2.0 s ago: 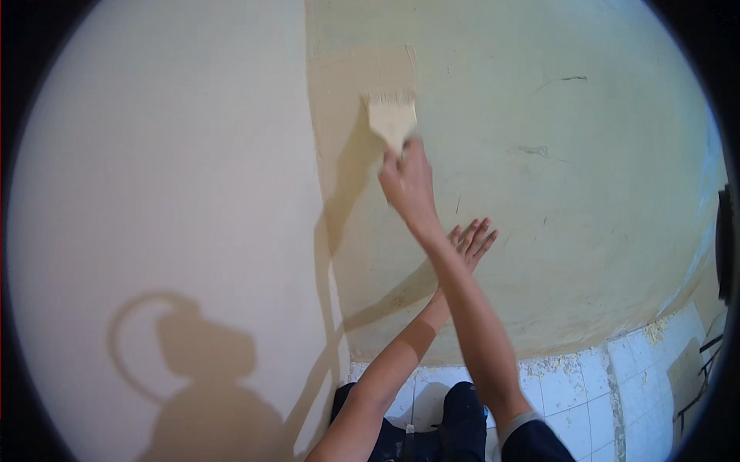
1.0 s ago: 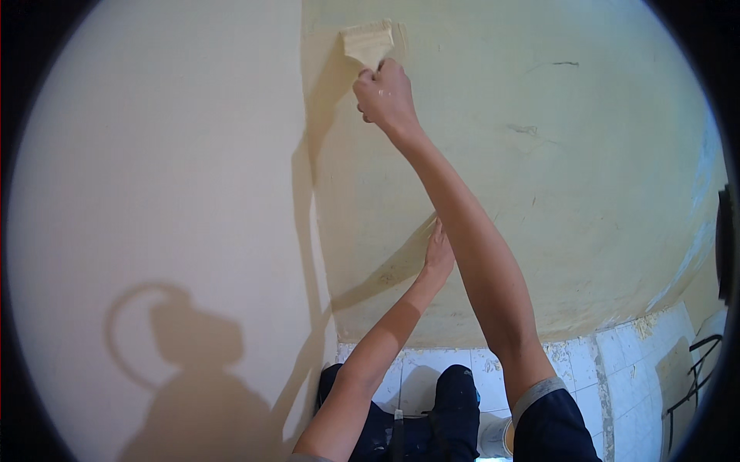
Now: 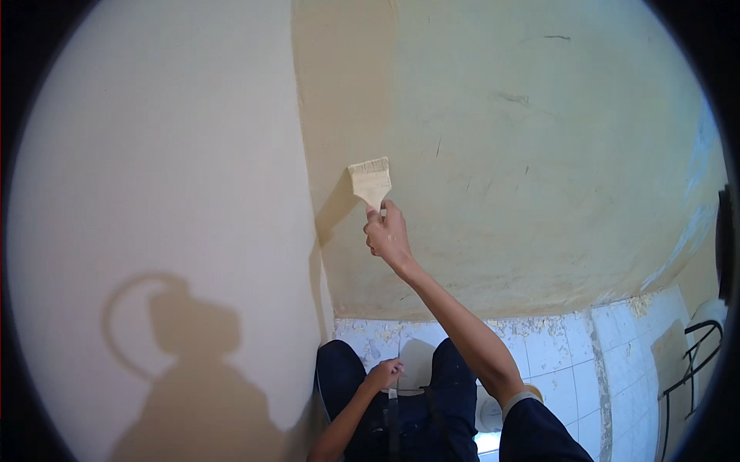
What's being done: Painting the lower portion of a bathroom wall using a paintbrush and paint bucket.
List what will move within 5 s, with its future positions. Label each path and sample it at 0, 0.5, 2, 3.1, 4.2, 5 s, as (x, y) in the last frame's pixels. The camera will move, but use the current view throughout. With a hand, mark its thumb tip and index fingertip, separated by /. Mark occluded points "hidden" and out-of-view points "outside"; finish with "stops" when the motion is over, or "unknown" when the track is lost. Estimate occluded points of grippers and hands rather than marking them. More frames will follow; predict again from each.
wide paint-covered paintbrush: (372, 187) (369, 137) (379, 222) (380, 137) (387, 267) (411, 298)
right hand: (375, 194)/(376, 194) (369, 158)/(376, 154) (380, 257)/(376, 224) (381, 188)/(375, 149) (388, 292)/(387, 267) (416, 323)/(425, 305)

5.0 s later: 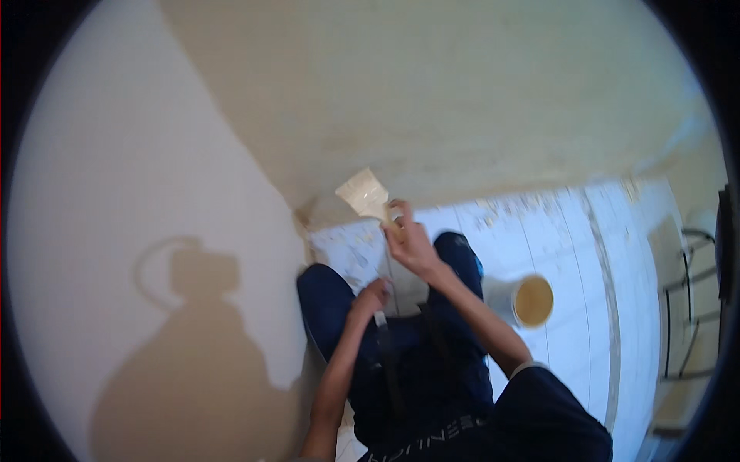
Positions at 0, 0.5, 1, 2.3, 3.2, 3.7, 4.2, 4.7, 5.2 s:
wide paint-covered paintbrush: (369, 199) (546, 306) (518, 298) (514, 301) (524, 305) (528, 312) (521, 319) (534, 297) (319, 113)
left hand: (380, 291)/(385, 282) (371, 294)/(379, 283) (366, 295)/(375, 282) (366, 293)/(375, 282) (366, 292)/(375, 280) (367, 293)/(375, 282) (368, 297)/(373, 286) (384, 291)/(389, 278) (384, 290)/(389, 279)
right hand: (384, 228)/(389, 203) (557, 315)/(558, 308) (525, 305)/(527, 300) (521, 305)/(522, 301) (534, 315)/(536, 305) (531, 330)/(521, 335) (520, 339)/(515, 339) (532, 310)/(523, 313) (333, 150)/(330, 158)

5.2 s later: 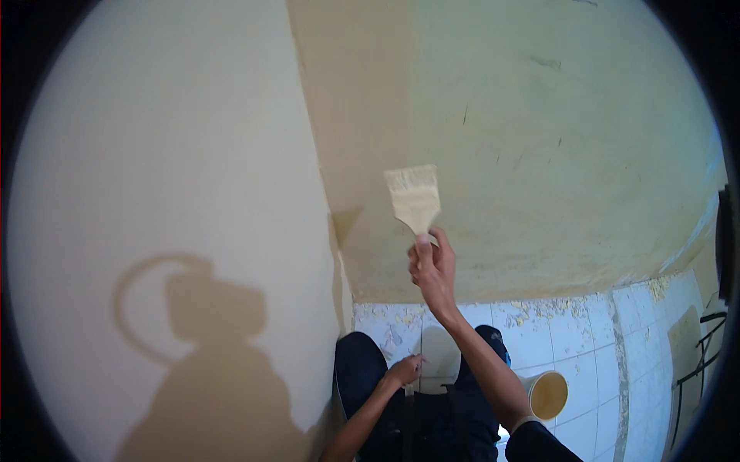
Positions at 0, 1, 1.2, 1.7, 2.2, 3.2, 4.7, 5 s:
wide paint-covered paintbrush: (416, 206) (375, 86) (362, 83) (360, 114) (383, 226) (376, 185) (414, 297) (532, 325)
right hand: (421, 237)/(416, 242) (382, 121)/(379, 143) (372, 118)/(372, 134) (366, 147)/(365, 161) (384, 242)/(383, 253) (378, 205)/(373, 219) (409, 307)/(408, 310) (535, 349)/(531, 351)

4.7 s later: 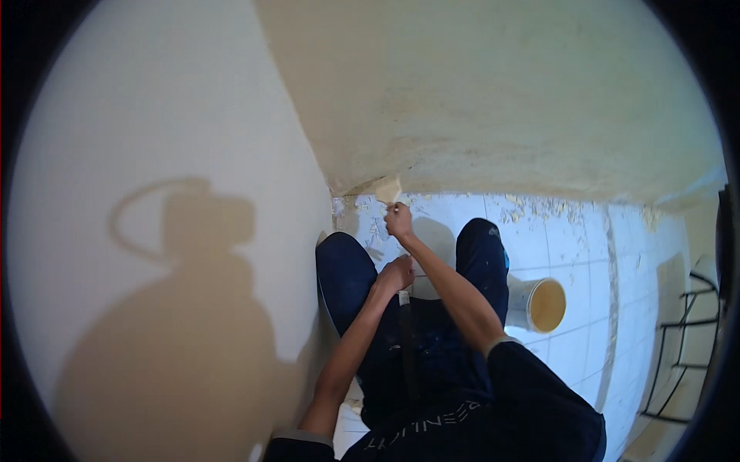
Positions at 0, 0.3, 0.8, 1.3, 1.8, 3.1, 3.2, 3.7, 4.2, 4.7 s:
wide paint-covered paintbrush: (388, 192) (525, 226) (534, 309) (525, 307) (530, 309) (531, 316) (532, 316) (531, 317) (534, 315) (543, 311)
left hand: (407, 275)/(411, 265) (389, 276)/(398, 265) (386, 274)/(396, 265) (383, 274)/(393, 264) (384, 273)/(394, 263) (387, 272)/(396, 261) (387, 272)/(396, 261) (387, 272)/(396, 261) (392, 272)/(402, 261) (410, 265)/(415, 253)
right hand: (385, 204)/(384, 207) (530, 252)/(524, 254) (545, 319)/(543, 318) (531, 309)/(532, 311) (536, 311)/(536, 313) (535, 332)/(526, 338) (536, 332)/(527, 337) (537, 330)/(528, 337) stops

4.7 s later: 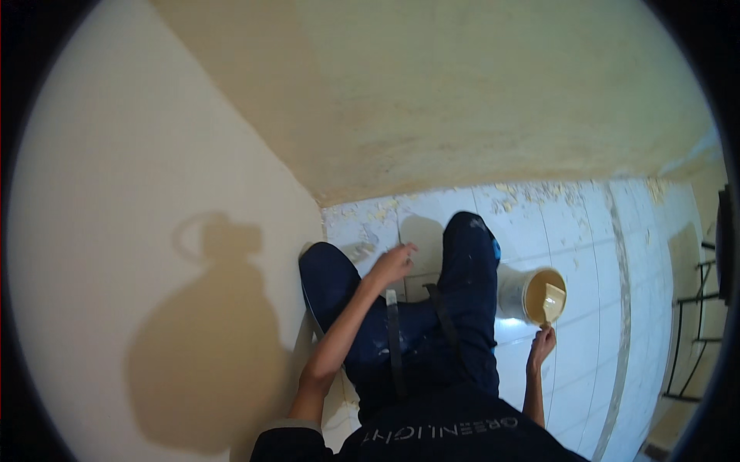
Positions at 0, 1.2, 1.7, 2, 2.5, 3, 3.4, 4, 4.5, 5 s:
wide paint-covered paintbrush: (553, 306) (362, 189) (370, 188) (340, 153) (355, 193) (344, 175) (350, 194) (349, 208) (322, 179) (338, 205)
left hand: (410, 264)/(415, 251) (425, 278)/(426, 268) (422, 282)/(423, 276) (424, 288)/(424, 279) (428, 293)/(426, 283) (422, 295)/(422, 284) (425, 292)/(425, 285) (427, 303)/(427, 293) (431, 302)/(431, 290) (433, 303)/(432, 290)
right hand: (551, 322)/(540, 330) (364, 197)/(366, 209) (366, 201)/(368, 210) (347, 177)/(352, 187) (360, 201)/(359, 217) (350, 189)/(352, 198) (352, 206)/(350, 218) (353, 217)/(356, 226) (327, 200)/(331, 211) (342, 217)/(343, 229)

